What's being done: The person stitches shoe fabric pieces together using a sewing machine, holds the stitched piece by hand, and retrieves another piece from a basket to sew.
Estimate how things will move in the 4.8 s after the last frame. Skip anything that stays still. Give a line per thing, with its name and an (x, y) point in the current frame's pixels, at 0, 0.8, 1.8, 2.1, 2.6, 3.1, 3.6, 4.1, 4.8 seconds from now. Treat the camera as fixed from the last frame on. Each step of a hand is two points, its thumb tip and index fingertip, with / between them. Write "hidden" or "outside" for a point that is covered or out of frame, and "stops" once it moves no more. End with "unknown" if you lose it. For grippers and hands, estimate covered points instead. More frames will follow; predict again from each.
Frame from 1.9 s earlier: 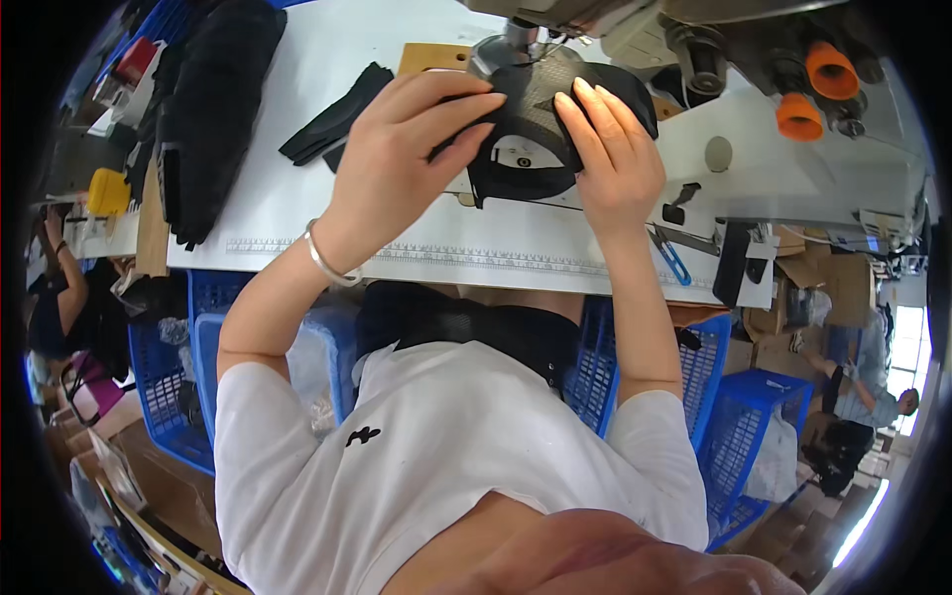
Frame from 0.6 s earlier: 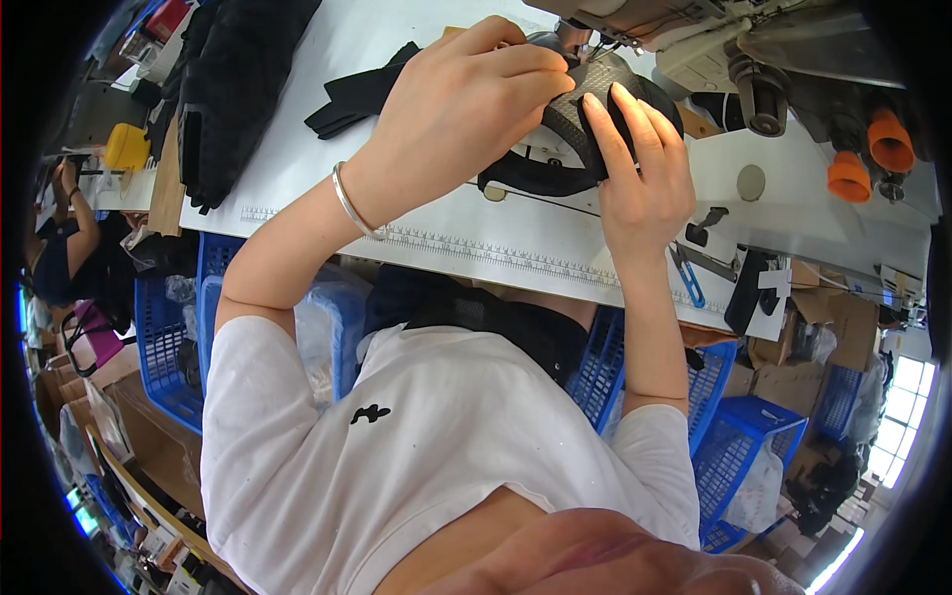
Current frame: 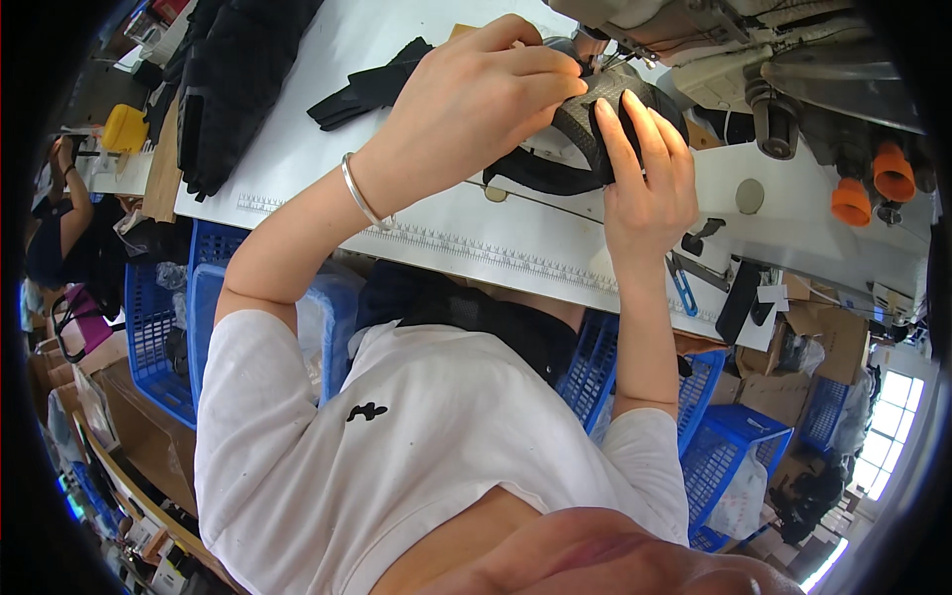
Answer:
black shoe upper with mesh panel: (589, 107) (589, 102) (596, 101) (601, 108) (617, 117) (618, 118) (586, 127) (586, 135) (591, 124)
left hand: (540, 101)/(569, 83) (553, 98)/(579, 79) (560, 97)/(568, 84) (575, 89)/(578, 80) (581, 102)/(572, 95) (587, 109)/(573, 96) (533, 111)/(578, 91) (533, 138)/(564, 127) (540, 137)/(565, 123)
right hand: (614, 146)/(598, 106) (607, 153)/(594, 113) (608, 143)/(601, 114) (625, 135)/(616, 106) (649, 124)/(633, 92) (661, 102)/(644, 75) (585, 178)/(607, 120) (582, 178)/(605, 121) (583, 176)/(613, 123)

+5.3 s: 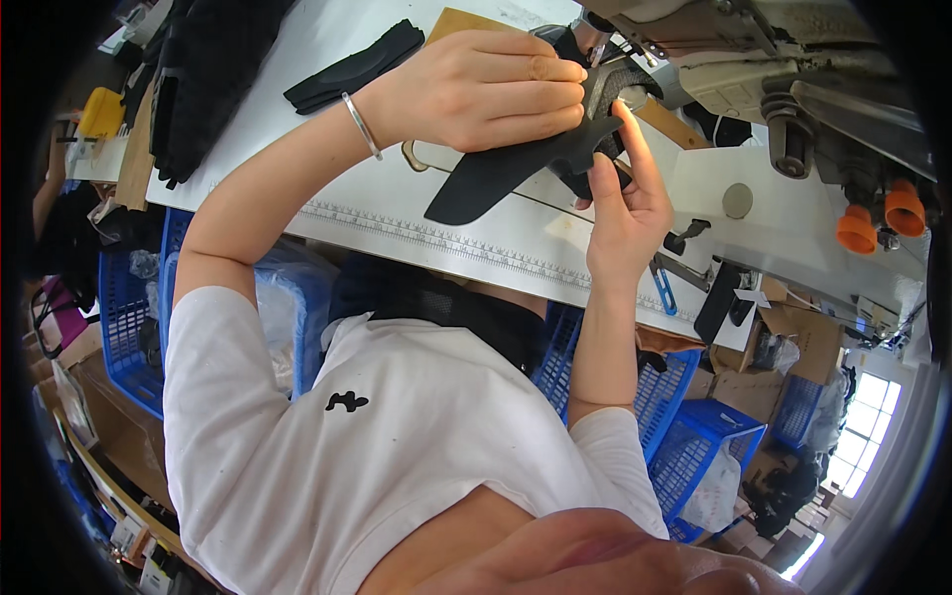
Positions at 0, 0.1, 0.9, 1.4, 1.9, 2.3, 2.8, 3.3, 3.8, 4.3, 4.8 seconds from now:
black shoe upper with mesh panel: (589, 116) (591, 111) (582, 102) (602, 85) (601, 78) (596, 76) (589, 72) (569, 61) (581, 64) (587, 63) (587, 45)
left hand: (534, 114)/(568, 103) (533, 108)/(568, 96) (523, 73)/(569, 63) (550, 128)/(596, 102) (562, 125)/(598, 98) (565, 128)/(597, 97) (577, 127)/(589, 98) (577, 133)/(591, 115) (580, 111)/(576, 100) (562, 103)/(581, 86) (576, 136)/(594, 108)
right hand: (586, 152)/(618, 105) (589, 150)/(616, 103) (600, 126)/(624, 76) (592, 131)/(628, 84) (592, 135)/(618, 105) (595, 135)/(617, 98) (602, 132)/(620, 95) (643, 132)/(615, 112) (648, 132)/(627, 138) (621, 137)/(606, 110) (630, 97)/(623, 65)

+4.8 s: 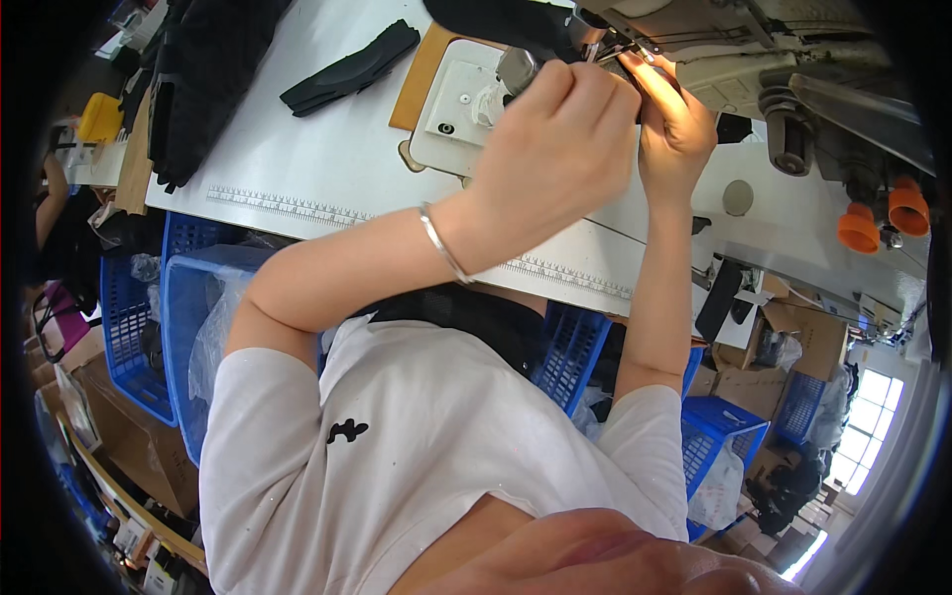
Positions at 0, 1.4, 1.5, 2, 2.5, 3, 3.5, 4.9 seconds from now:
black shoe upper with mesh panel: (583, 42) (606, 81) (607, 80) (596, 87) (586, 78) (587, 74) (596, 79) (580, 88)
left hand: (573, 134)/(591, 106) (559, 109)/(581, 90) (558, 118)/(581, 95) (536, 90)/(570, 75) (519, 73)/(563, 61) (534, 66)/(546, 49) (543, 63)/(560, 50) (521, 93)/(564, 73)
right hand: (628, 94)/(620, 62) (635, 131)/(606, 89) (636, 137)/(604, 91) (626, 158)/(602, 102) (600, 156)/(591, 97) (605, 141)/(598, 90) (619, 133)/(602, 85) (641, 80)/(632, 59)

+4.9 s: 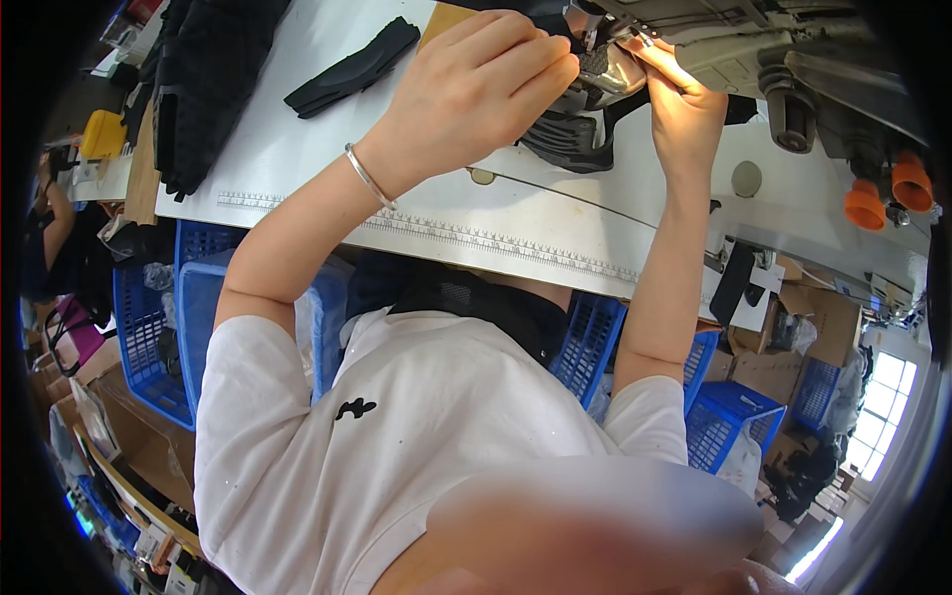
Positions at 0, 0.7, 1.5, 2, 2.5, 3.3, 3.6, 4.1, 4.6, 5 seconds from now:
black shoe upper with mesh panel: (583, 74) (572, 84) (575, 89) (578, 87) (594, 94) (591, 101) (593, 104) (597, 87) stops
left hand: (524, 83)/(565, 60) (525, 74)/(567, 59) (547, 74)/(553, 53) (509, 100)/(558, 77) (532, 111)/(578, 78) (555, 102)/(591, 85) (549, 104)/(588, 78) (550, 107)/(586, 94) (554, 109)/(583, 98) (546, 99)/(577, 85)
right hand: (644, 65)/(633, 43) (644, 61)/(636, 40) (644, 68)/(632, 42) (577, 139)/(586, 97) (595, 119)/(609, 73) (598, 112)/(607, 63) (599, 113)/(606, 62) (600, 111)/(607, 61) (605, 124)/(612, 73) (589, 127)/(611, 73)

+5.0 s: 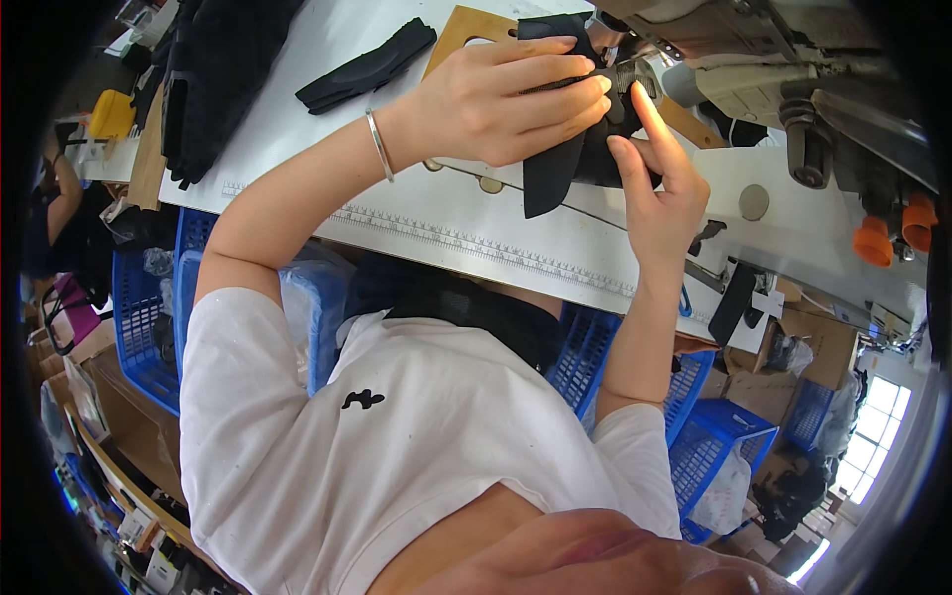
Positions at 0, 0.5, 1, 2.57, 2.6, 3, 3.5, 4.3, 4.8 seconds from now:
black shoe upper with mesh panel: (613, 107) (611, 106) (610, 74) (613, 72) (614, 71) (616, 69) (605, 68) (607, 75) (597, 89)
left hand: (562, 112)/(594, 100) (550, 114)/(590, 96) (566, 138)/(599, 101) (560, 107)/(595, 93) (559, 108)/(594, 93) (562, 112)/(596, 96) (578, 116)/(592, 100) (573, 119)/(589, 82) (556, 84)/(574, 63)
right hand: (602, 142)/(628, 90) (591, 135)/(631, 90) (584, 135)/(634, 87) (571, 127)/(632, 78) (572, 127)/(632, 78) (574, 127)/(630, 78) (624, 121)/(623, 86) (619, 120)/(616, 88) (615, 114)/(615, 81)

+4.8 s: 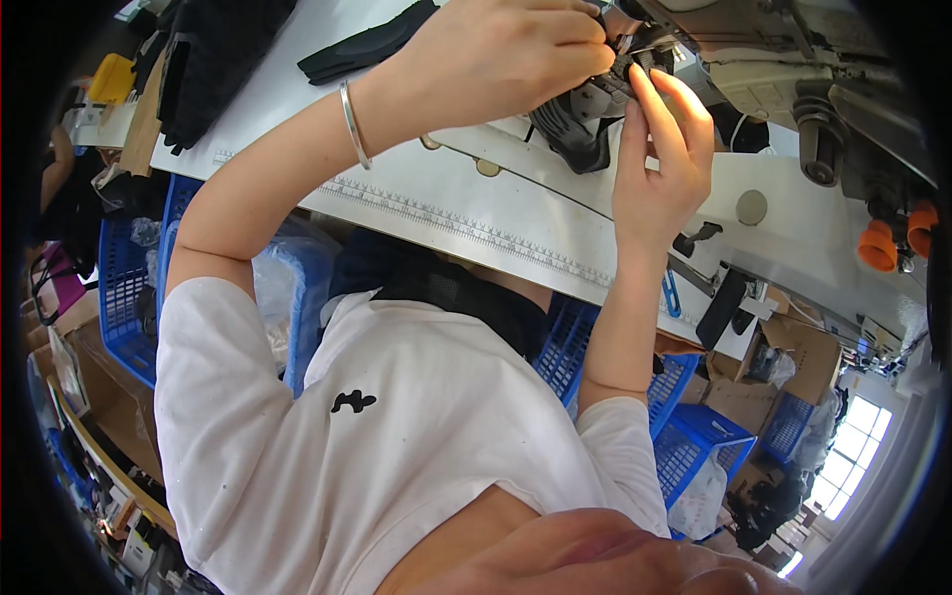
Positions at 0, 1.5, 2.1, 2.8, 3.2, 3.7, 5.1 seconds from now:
black shoe upper with mesh panel: (607, 77) (556, 95) (597, 104) (607, 88) (608, 95) (619, 97) (624, 80)
left hand: (566, 68)/(587, 49) (523, 23)/(582, 4) (555, 65)/(604, 51) (561, 76)/(593, 51) (565, 89)/(597, 58) (567, 87)/(598, 57) (592, 132)/(621, 98)
right hand: (622, 105)/(625, 72) (688, 408)/(659, 385) outside (609, 110)/(624, 89) (625, 104)/(624, 88) (647, 100)/(639, 79) (651, 93)/(654, 76)

